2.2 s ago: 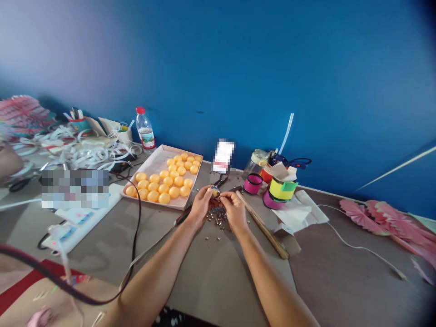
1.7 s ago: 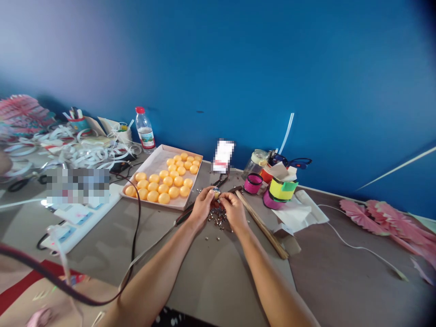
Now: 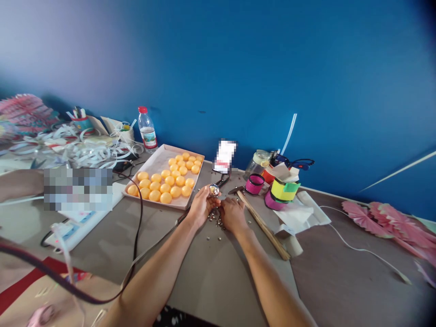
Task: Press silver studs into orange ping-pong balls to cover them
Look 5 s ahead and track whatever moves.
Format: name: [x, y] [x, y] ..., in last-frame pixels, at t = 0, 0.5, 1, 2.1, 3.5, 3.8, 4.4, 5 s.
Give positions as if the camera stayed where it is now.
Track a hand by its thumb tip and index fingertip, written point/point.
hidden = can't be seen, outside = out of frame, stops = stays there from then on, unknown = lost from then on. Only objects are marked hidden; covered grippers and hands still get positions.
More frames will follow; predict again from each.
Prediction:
left hand: [210, 185]/[214, 189] [212, 186]/[214, 186] [216, 190]/[216, 186] [221, 192]/[218, 190] [217, 193]/[210, 187] [216, 190]/[214, 184] [214, 188]/[213, 184] [212, 186]/[211, 183]
right hand: [221, 206]/[219, 208] [227, 196]/[227, 196] [222, 197]/[222, 197] [224, 195]/[225, 198] [227, 196]/[223, 197] [230, 192]/[226, 193] [229, 194]/[229, 192] [226, 195]/[227, 194]

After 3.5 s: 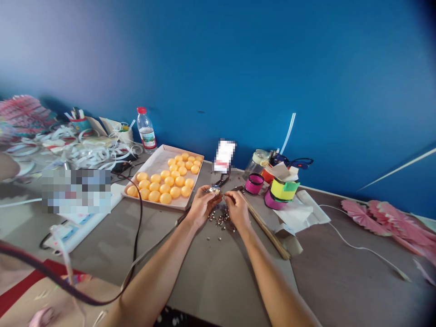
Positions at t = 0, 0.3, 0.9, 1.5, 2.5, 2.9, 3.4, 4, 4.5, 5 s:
wooden-handled hammer: [263, 225] [263, 225] [263, 225] [263, 225] [263, 225] [263, 225] [263, 225] [263, 225] [263, 225] [244, 209]
left hand: [217, 193]/[210, 188] [216, 190]/[213, 184] [214, 188]/[212, 184] [212, 187]/[210, 184] [217, 191]/[216, 188] [218, 192]/[217, 189] [215, 188]/[216, 187] [216, 189]/[218, 188] [208, 185]/[211, 183] [204, 183]/[206, 182]
right hand: [226, 196]/[223, 197] [230, 192]/[226, 193] [228, 194]/[228, 192] [226, 195]/[227, 194] [224, 198]/[222, 198] [223, 198]/[224, 199] [226, 196]/[227, 190] [226, 194]/[226, 198] [245, 202]/[243, 196] [231, 198]/[226, 191]

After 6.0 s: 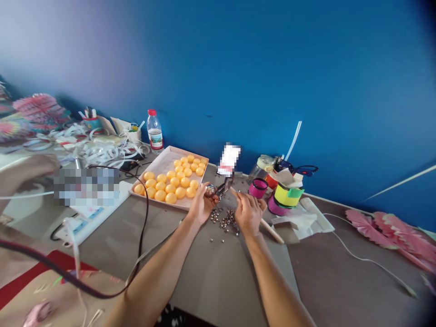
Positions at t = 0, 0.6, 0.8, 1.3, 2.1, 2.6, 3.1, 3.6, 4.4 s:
ping-pong ball covered in silver studs: [210, 190] [212, 192] [211, 191] [213, 192] [217, 195] [219, 196] [221, 198] stops
wooden-handled hammer: [254, 213] [261, 222] stops
left hand: [207, 183]/[210, 183] [213, 185]/[212, 186] [210, 184]/[211, 185] [209, 183]/[213, 186] [213, 185]/[219, 184] [217, 189]/[219, 187] [219, 190]/[222, 189] [222, 193]/[223, 190] [223, 194]/[225, 191]
right hand: [241, 199]/[238, 194] [243, 203]/[239, 198] [227, 205]/[223, 200] [225, 206]/[222, 207] [232, 198]/[228, 199] [234, 198]/[231, 195] [229, 199]/[228, 198] stops

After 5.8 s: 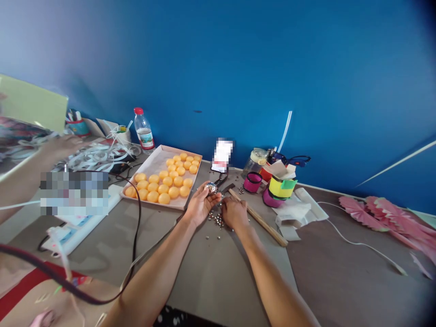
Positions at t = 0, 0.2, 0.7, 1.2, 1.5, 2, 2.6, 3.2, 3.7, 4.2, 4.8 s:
left hand: [210, 187]/[210, 181] [209, 186]/[211, 184] [210, 186]/[216, 184] [215, 190]/[218, 182] [215, 191]/[219, 183] [211, 187]/[213, 182] [211, 187]/[213, 182] [212, 189]/[213, 182] [216, 191]/[216, 185] [219, 194]/[217, 185] [220, 195]/[218, 187]
right hand: [224, 205]/[222, 204] [226, 203]/[223, 205] [224, 195]/[224, 193] [223, 194]/[224, 197] [223, 195]/[224, 196] [224, 196]/[222, 193] [221, 199]/[218, 201] [226, 194]/[227, 192] [226, 194]/[229, 193] [221, 195]/[220, 196] [222, 196]/[224, 197]

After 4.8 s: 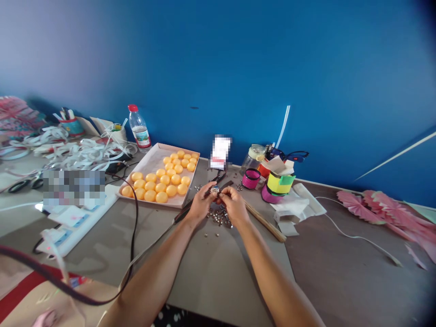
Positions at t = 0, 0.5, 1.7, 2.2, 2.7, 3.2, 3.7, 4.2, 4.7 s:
ping-pong ball covered in silver studs: [215, 192] [214, 189] [200, 191] [200, 190] [198, 193] [199, 194] [201, 194] stops
left hand: [218, 193]/[216, 184] [214, 188]/[214, 180] [200, 179]/[202, 184] [199, 182]/[200, 183] [201, 182]/[197, 185] [201, 183]/[199, 186] [203, 183]/[203, 188] stops
right hand: [220, 193]/[223, 194] [233, 187]/[234, 187] [239, 187]/[235, 190] [239, 188]/[235, 189] [237, 189]/[233, 190] [236, 188]/[233, 189] [233, 187]/[230, 189] stops

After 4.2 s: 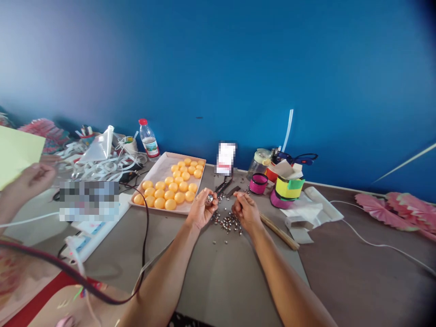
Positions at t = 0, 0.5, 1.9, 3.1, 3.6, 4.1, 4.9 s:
wooden-handled hammer: [266, 221] [266, 221] [266, 221] [263, 218] [245, 207] stops
left hand: [210, 190]/[210, 194] [209, 189]/[212, 195] [210, 189]/[210, 187] [205, 186]/[212, 190] [200, 184]/[209, 192] [197, 184]/[206, 189] [204, 187]/[206, 186]
right hand: [238, 194]/[236, 196] [237, 194]/[235, 196] [235, 196]/[233, 196] [247, 200]/[243, 198] [235, 202]/[230, 197] stops

